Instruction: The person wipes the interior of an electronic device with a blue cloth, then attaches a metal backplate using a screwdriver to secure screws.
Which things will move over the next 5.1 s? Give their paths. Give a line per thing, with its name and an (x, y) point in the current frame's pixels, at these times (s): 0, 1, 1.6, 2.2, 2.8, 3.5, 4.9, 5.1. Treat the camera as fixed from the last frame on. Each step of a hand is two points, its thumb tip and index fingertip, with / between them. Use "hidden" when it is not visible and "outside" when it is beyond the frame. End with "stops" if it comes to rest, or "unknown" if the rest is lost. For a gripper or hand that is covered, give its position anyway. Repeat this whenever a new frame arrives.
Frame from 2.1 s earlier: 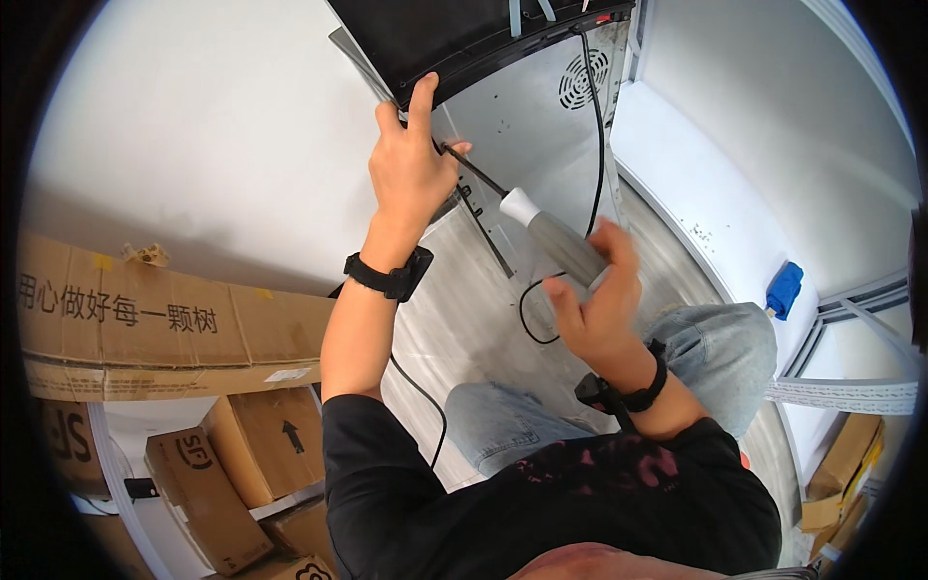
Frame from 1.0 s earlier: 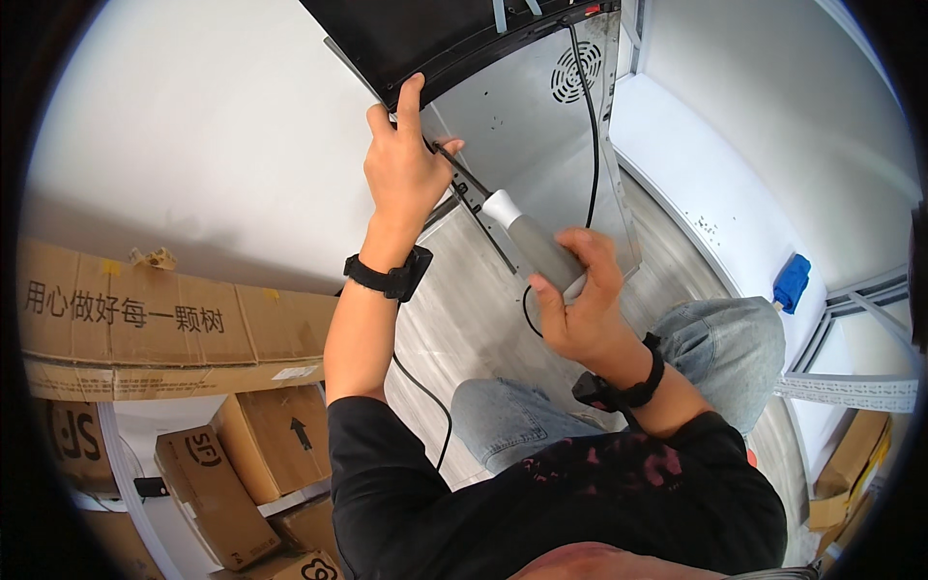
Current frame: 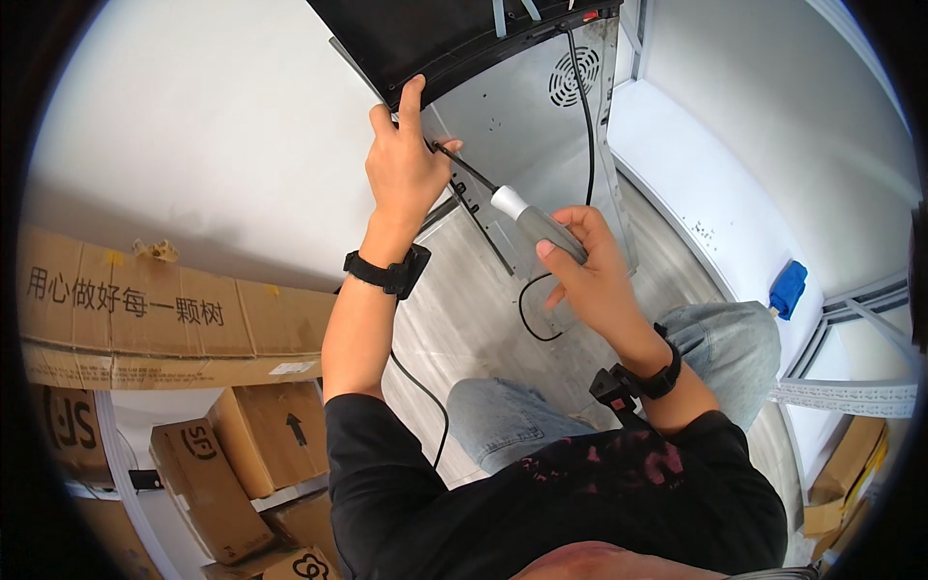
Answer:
gray and white handled screwdriver: (518, 210) (513, 208) (546, 197) (704, 93) (714, 164) (719, 199) (659, 133) (654, 144)
left hand: (451, 141)/(421, 80) (457, 142)/(418, 78) (453, 146)/(413, 81) (443, 150)/(364, 117) (665, 231)/(669, 226) (667, 228)/(665, 226) (564, 109)/(571, 109) (552, 110)/(562, 111)
right hand: (535, 251)/(551, 222) (547, 232)/(567, 193) (611, 214)/(605, 206) (733, 129)/(701, 109) (718, 181)/(712, 173) (721, 215)/(716, 204) (689, 158)/(681, 132) (682, 169)/(676, 144)

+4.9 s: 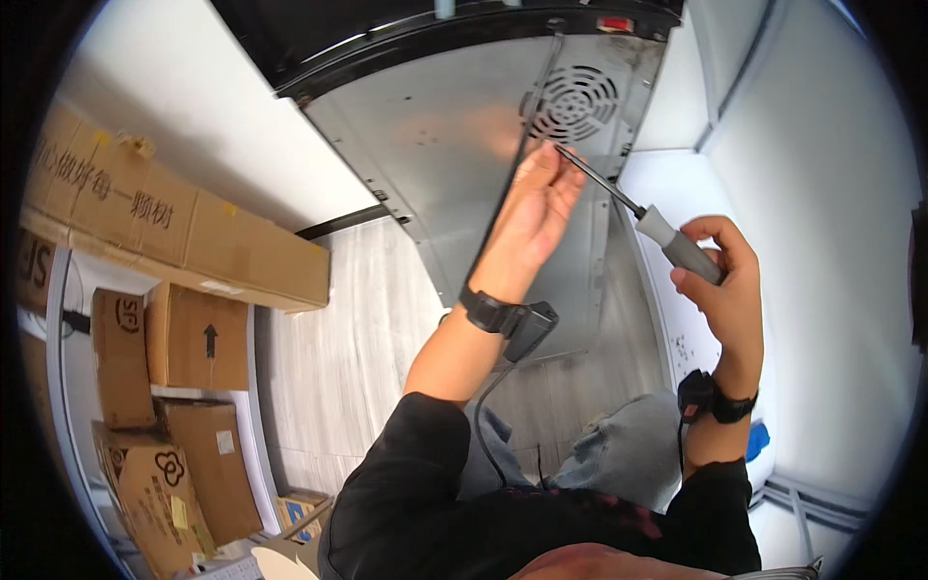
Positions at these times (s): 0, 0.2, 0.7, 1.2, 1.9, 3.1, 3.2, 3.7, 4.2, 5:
gray and white handled screwdriver: (654, 226) (640, 237) (636, 254) (644, 257) (663, 245) (675, 229) stops
small metal screw: (555, 145) (544, 153) (542, 157) (553, 159) (600, 146) (643, 133) (642, 131) (648, 133) (639, 131) (639, 133)
left hand: (543, 147)/(554, 150) (523, 142)/(537, 148) (522, 147)/(540, 154) (533, 149)/(551, 158) (588, 138)/(603, 144) (628, 149)/(649, 159) (629, 151)/(650, 163) (644, 160)/(661, 191) (645, 170)/(663, 193) (645, 164)/(654, 192)
right hand: (678, 277)/(685, 238) (661, 286)/(670, 251) (652, 299)/(665, 263) (658, 303)/(673, 270) (674, 299)/(693, 269) (672, 281)/(708, 259) (673, 285)/(711, 266) (670, 286)/(712, 270) (655, 293)/(699, 268) (659, 289)/(708, 257)

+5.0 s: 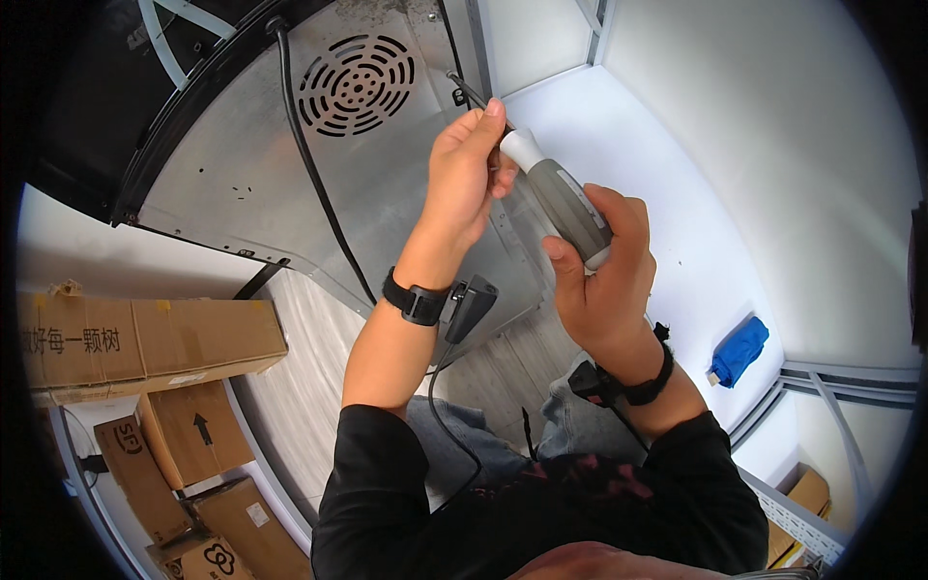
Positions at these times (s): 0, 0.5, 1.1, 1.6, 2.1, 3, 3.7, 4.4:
gray and white handled screwdriver: (534, 165) (527, 165) (538, 161) (531, 168) (536, 171) (663, 250) (672, 264) (676, 265)
left hand: (489, 104)/(513, 130) (477, 101)/(504, 122) (486, 92)/(512, 109) (478, 98)/(506, 109) (483, 104)/(504, 121) (618, 248)/(618, 245) (623, 260)/(622, 253) (627, 251)/(628, 246)
right hand: (547, 242)/(591, 186) (536, 246)/(593, 181) (545, 236)/(603, 178) (536, 237)/(586, 186) (548, 236)/(586, 194) (671, 273)/(674, 265) (676, 288)/(680, 283) (681, 288)/(685, 280)

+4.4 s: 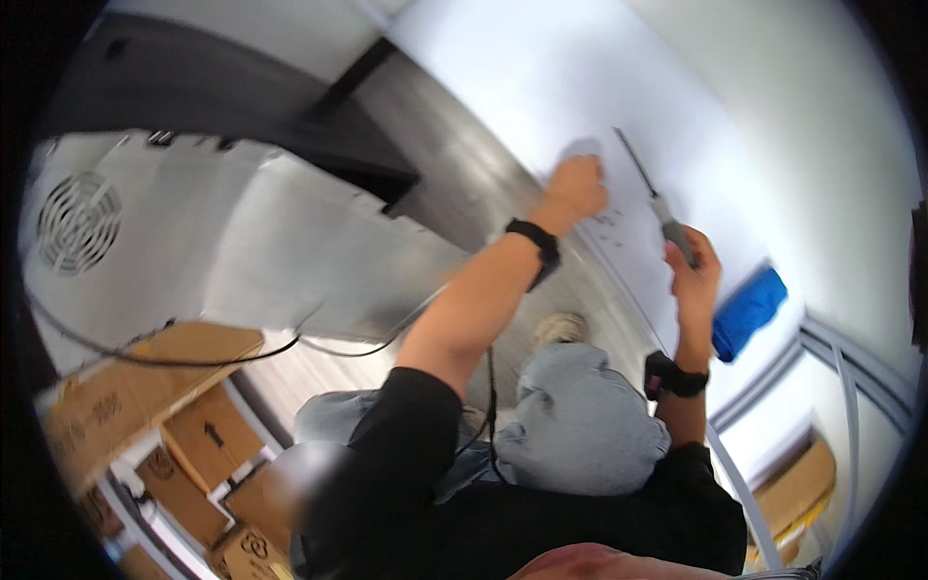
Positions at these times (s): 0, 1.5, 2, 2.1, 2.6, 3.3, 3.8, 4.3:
gray and white handled screwdriver: (661, 209) (154, 378) (252, 353) (268, 349) (282, 351) (268, 352) stops
small metal screw: hidden (132, 388) (208, 322) (219, 315) (223, 296) (220, 284) (210, 297) (211, 295)
left hand: (594, 183)/(595, 175) (129, 395)/(129, 382) (200, 323)/(206, 318) (212, 315)/(221, 309) (219, 301)/(227, 288) (220, 291)/(227, 278) stops
right hand: (667, 243)/(675, 230) (174, 418)/(138, 366) (281, 377)/(266, 351) (299, 374)/(285, 352) (314, 388)/(302, 369) (298, 391)/(288, 374) (291, 401)/(295, 372) (305, 394)/(295, 373)

